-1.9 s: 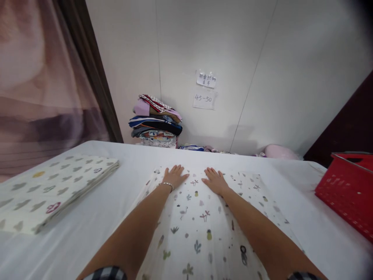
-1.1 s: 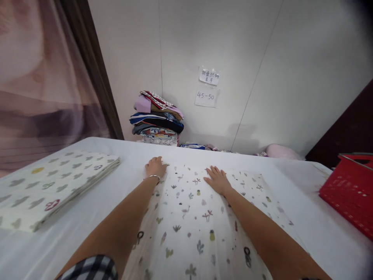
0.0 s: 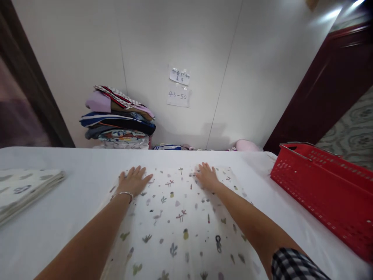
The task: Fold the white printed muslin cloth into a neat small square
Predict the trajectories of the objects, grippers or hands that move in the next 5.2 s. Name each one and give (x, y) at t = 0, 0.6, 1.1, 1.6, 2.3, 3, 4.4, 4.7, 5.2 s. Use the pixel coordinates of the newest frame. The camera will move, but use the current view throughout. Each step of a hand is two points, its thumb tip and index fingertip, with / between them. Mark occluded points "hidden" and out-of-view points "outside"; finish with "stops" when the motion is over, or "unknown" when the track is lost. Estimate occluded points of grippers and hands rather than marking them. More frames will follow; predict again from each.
white printed muslin cloth: (182, 231) (182, 228) (182, 227) (180, 247) (183, 267) (182, 269) stops
left hand: (150, 176)/(145, 169) (149, 176)/(144, 169) (143, 176)/(142, 168) (112, 265)/(119, 234) outside outside outside outside outside
right hand: (196, 174)/(199, 166) (221, 175)/(225, 170) (226, 193)/(227, 183) (260, 261)/(255, 234) outside outside outside outside outside

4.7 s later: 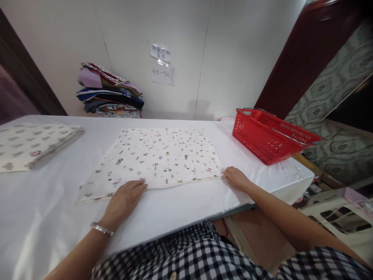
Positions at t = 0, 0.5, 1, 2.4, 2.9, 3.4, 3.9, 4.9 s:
white printed muslin cloth: (160, 157) (160, 158) (159, 158) (159, 158) (160, 158) (160, 159) (161, 159) (172, 154)
left hand: (144, 190)/(147, 186) (148, 192)/(148, 182) (153, 190)/(153, 182) (150, 190)/(151, 184) (150, 191)/(151, 184) (150, 192)/(151, 184) (150, 190)/(152, 184) (109, 207)/(115, 201)
right hand: (228, 176)/(227, 177) (228, 176)/(223, 174) (217, 157)/(218, 160) (214, 151)/(215, 153) (212, 146)/(213, 149) (212, 146)/(214, 147) (200, 148)/(203, 144) (194, 165)/(194, 160)

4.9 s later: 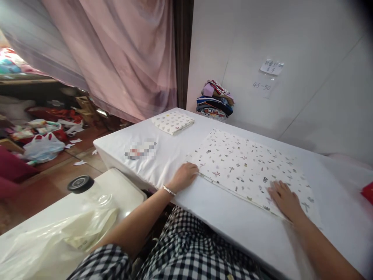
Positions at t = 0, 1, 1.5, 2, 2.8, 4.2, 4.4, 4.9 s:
white printed muslin cloth: (252, 165) (253, 169) (254, 169) (252, 169) (250, 167) (243, 163) stops
left hand: (198, 175)/(201, 174) (216, 176)/(215, 178) (216, 176)/(214, 178) (224, 182)/(220, 185) (221, 180)/(223, 183) (231, 179)/(228, 180) stops
right hand: (270, 190)/(270, 184) (238, 189)/(233, 187) (239, 187)/(234, 187) (238, 186)/(233, 185) (236, 189)/(231, 184) (311, 234)/(304, 224) (319, 237)/(312, 228) (319, 230)/(313, 229)

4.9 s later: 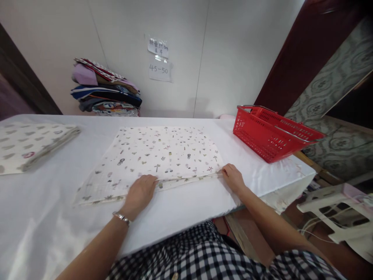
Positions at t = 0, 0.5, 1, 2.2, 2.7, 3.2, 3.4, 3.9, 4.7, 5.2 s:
left hand: (157, 181)/(157, 181) (156, 181)/(157, 181) (157, 182)/(157, 181) (158, 181)/(159, 180) (173, 185)/(177, 182) (182, 177)/(182, 179) (181, 176)/(182, 178) (184, 183)/(186, 180) (184, 181)/(184, 185) (183, 177)/(186, 174)
right hand: (224, 171)/(222, 173) (224, 175)/(221, 176) (229, 173)/(226, 175) (206, 177)/(202, 179) (205, 177)/(201, 179) (205, 178)/(201, 180) (206, 179)/(201, 180) (205, 178)/(201, 178) (205, 180)/(201, 181) (212, 176)/(208, 174)

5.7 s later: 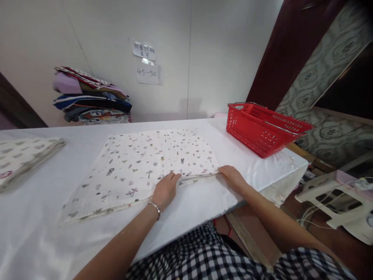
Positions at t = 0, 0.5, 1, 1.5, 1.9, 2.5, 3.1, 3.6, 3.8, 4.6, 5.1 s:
white printed muslin cloth: (153, 160) (153, 161) (153, 162) (153, 162) (153, 162) (155, 163) (154, 163) (155, 163) (165, 161) (170, 160) (169, 162)
left hand: (172, 183)/(180, 176) (176, 183)/(181, 178) (175, 185)/(179, 184) (175, 185)/(179, 185) (176, 184)/(178, 184) (180, 187)/(184, 185) (178, 188)/(182, 187) (179, 189)/(181, 188) (182, 190)/(182, 189) (125, 203)/(130, 201) (83, 222)/(99, 211)
right hand: (221, 174)/(217, 171) (222, 168)/(219, 168) (223, 170)/(219, 170) (223, 176)/(220, 175) (225, 172)/(222, 174) (231, 175)/(228, 176) (230, 176)/(227, 177) unknown

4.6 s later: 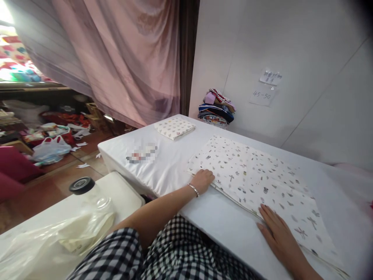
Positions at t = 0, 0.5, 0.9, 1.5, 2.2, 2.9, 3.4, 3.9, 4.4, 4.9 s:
white printed muslin cloth: (256, 176) (255, 177) (253, 176) (251, 176) stops
left hand: (210, 180)/(212, 181) (190, 172)/(197, 173) (210, 184)/(212, 182) (215, 184)/(219, 181) (222, 189)/(223, 192) (225, 186)/(227, 187) (230, 197)/(228, 197) (231, 190)/(231, 191) (235, 197)/(231, 198) (234, 196)/(233, 200)
right hand: (259, 226)/(258, 209) (260, 224)/(257, 208) (246, 207)/(244, 200) (248, 203)/(243, 200) (251, 205)/(242, 200) (247, 202)/(242, 197) stops

